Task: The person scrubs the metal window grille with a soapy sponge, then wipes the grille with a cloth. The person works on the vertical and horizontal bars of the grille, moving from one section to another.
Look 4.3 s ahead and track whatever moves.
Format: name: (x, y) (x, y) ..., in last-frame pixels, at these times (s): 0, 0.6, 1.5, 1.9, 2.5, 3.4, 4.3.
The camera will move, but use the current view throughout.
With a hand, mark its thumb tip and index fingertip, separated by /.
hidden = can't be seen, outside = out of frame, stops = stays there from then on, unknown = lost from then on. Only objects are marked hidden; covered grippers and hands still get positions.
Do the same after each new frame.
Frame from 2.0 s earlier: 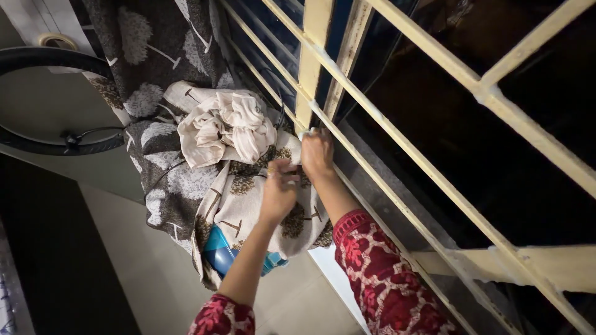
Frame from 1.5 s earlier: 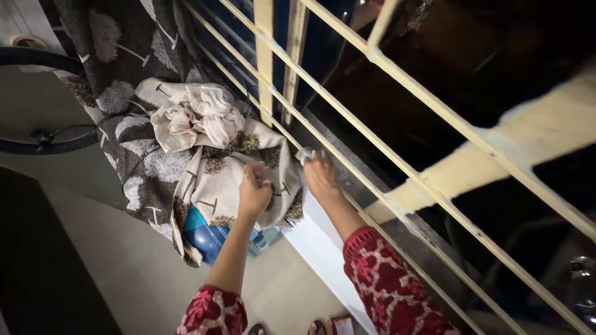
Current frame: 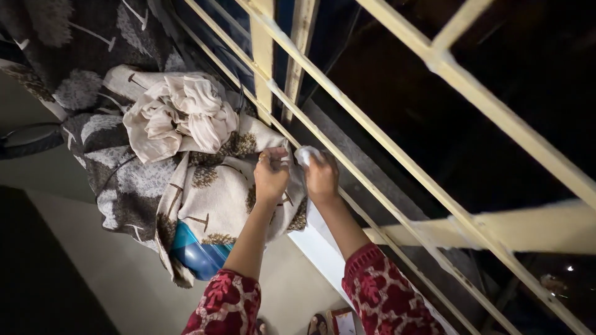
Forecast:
soapy green sponge: (306, 155) (330, 165) (288, 112) (298, 121) (290, 115) stops
left hand: (283, 164)/(282, 152) (285, 169)/(284, 159) (276, 165)/(277, 151) (270, 167)/(270, 154) (270, 163)/(270, 146) (270, 163)/(270, 143) (266, 169)/(264, 150)
right hand: (306, 165)/(307, 151) (338, 190)/(336, 179) (292, 115)/(291, 118) (303, 136)/(299, 131) (292, 120)/(291, 120) stops

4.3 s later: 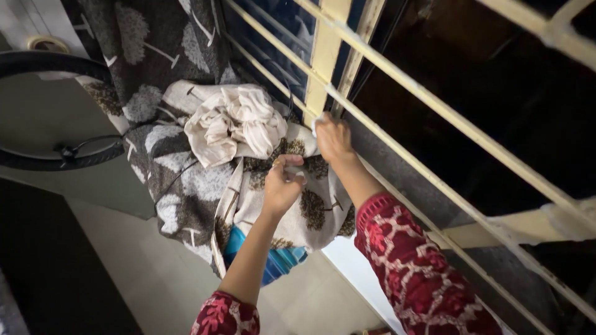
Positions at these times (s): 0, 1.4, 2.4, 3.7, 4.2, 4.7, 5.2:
soapy green sponge: (319, 122) (374, 174) (313, 160) (351, 216) stops
off-white wiping cloth: (235, 125) (235, 125) (225, 111) (461, 211) (541, 247) (518, 288) (500, 208)
left hand: (301, 179)/(298, 160) (344, 214)/(346, 214) (272, 146)/(262, 131) (384, 60)/(361, 17) outside outside outside
right hand: (324, 129)/(323, 128) (379, 189)/(378, 183) (311, 167)/(317, 151) (424, 26)/outside (490, 54)/(444, 50) outside unknown

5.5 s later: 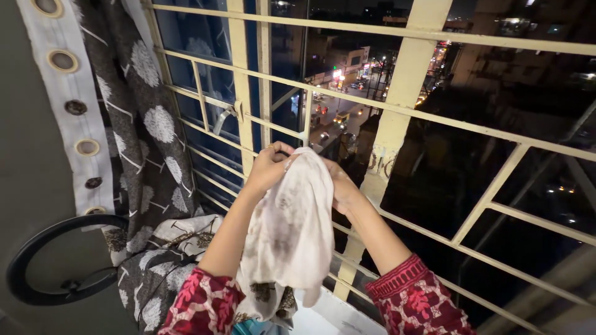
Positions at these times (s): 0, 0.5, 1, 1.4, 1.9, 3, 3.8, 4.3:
off-white wiping cloth: (292, 223) (325, 171) (313, 177) (309, 179) (345, 157) (274, 139) (293, 178) (273, 175)
left hand: (299, 155)/(294, 154) (290, 144)/(288, 137) (272, 142)/(275, 138) (267, 148)/(268, 144) (294, 124)/(296, 120) (240, 129)/(238, 125) (235, 139)/(229, 131) (217, 142)/(212, 138)
right hand: (308, 170)/(299, 162) (322, 128)/(340, 109) (328, 98)/(317, 102) (315, 133)/(328, 115) (339, 130)/(353, 115) (273, 114)/(271, 101) (275, 141)/(275, 125) (264, 131)/(267, 125)

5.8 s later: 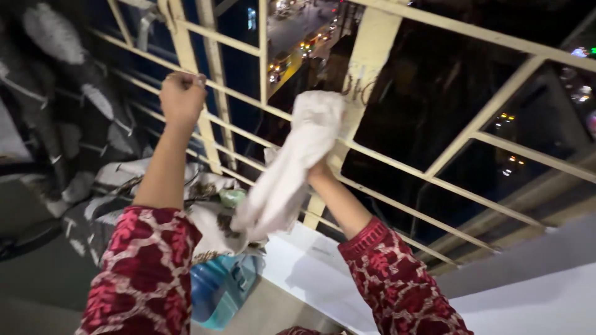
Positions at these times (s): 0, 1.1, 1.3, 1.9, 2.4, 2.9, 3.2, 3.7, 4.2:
off-white wiping cloth: (293, 163) (257, 153) (250, 167) (248, 158) (276, 179) (310, 201) (342, 189) (347, 149) (344, 143)
left hand: (202, 77)/(196, 85) (196, 142)/(196, 146) (202, 146)/(201, 150) (211, 165)/(214, 167) (248, 162)/(249, 166) (273, 158)/(277, 163) (268, 121)/(283, 132) (298, 91)/(313, 108) (344, 93)/(331, 67)
right hand: (282, 132)/(304, 106) (235, 131)/(237, 119) (229, 125)/(235, 123) (235, 125)/(234, 117) (283, 151)/(282, 142) (305, 181)/(305, 169) (337, 142)/(352, 116) (326, 119)/(329, 97) (334, 82)/(341, 53)

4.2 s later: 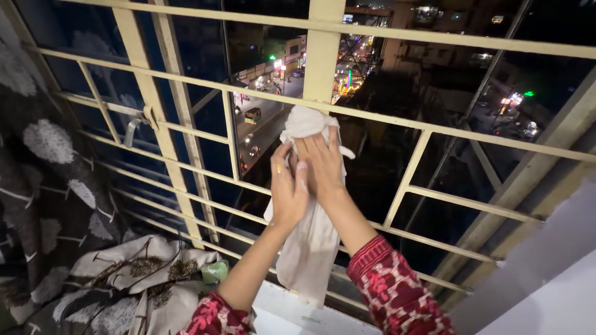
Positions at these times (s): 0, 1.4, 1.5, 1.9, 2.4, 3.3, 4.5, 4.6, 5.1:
off-white wiping cloth: (309, 200) (316, 205) (318, 211) (317, 218) (319, 221) (313, 234) (282, 217) (267, 214) (260, 214)
left hand: (301, 161)/(289, 142) (324, 202)/(317, 179) (322, 212)/(315, 192) (320, 219)/(302, 191) (319, 206)/(304, 173) (303, 194)/(304, 184) (248, 197)/(234, 168) (237, 189)/(220, 160) (243, 175)/(237, 162)
right hand: (295, 151)/(297, 129) (312, 185)/(325, 176) (311, 202)/(318, 188) (315, 201)/(310, 180) (323, 205)/(330, 179) (329, 222)/(324, 204) (265, 199)/(266, 178) (251, 192)/(255, 167) (248, 183)/(254, 180)

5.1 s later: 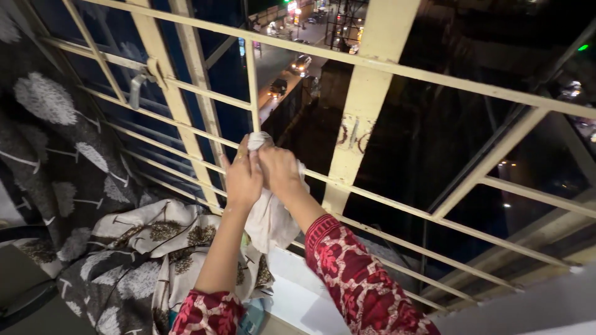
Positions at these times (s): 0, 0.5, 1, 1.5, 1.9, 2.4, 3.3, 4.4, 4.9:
off-white wiping cloth: (273, 195) (279, 190) (321, 228) (326, 242) (325, 235) (328, 242) (290, 227) (231, 210) (221, 201)
left hand: (255, 152)/(247, 135) (273, 202)/(268, 188) (313, 236)/(314, 207) (322, 200)/(308, 180) (330, 200)/(316, 182) (325, 244)/(322, 233) (252, 204)/(254, 197) (192, 206)/(186, 201) (183, 216)/(176, 209)
right hand: (260, 159)/(267, 155) (275, 176)/(273, 157) (323, 225)/(327, 204) (335, 207)/(349, 188) (336, 199)/(344, 188) (337, 235)/(340, 224) (272, 196)/(277, 185) (216, 185)/(207, 172) (200, 177)/(197, 161)

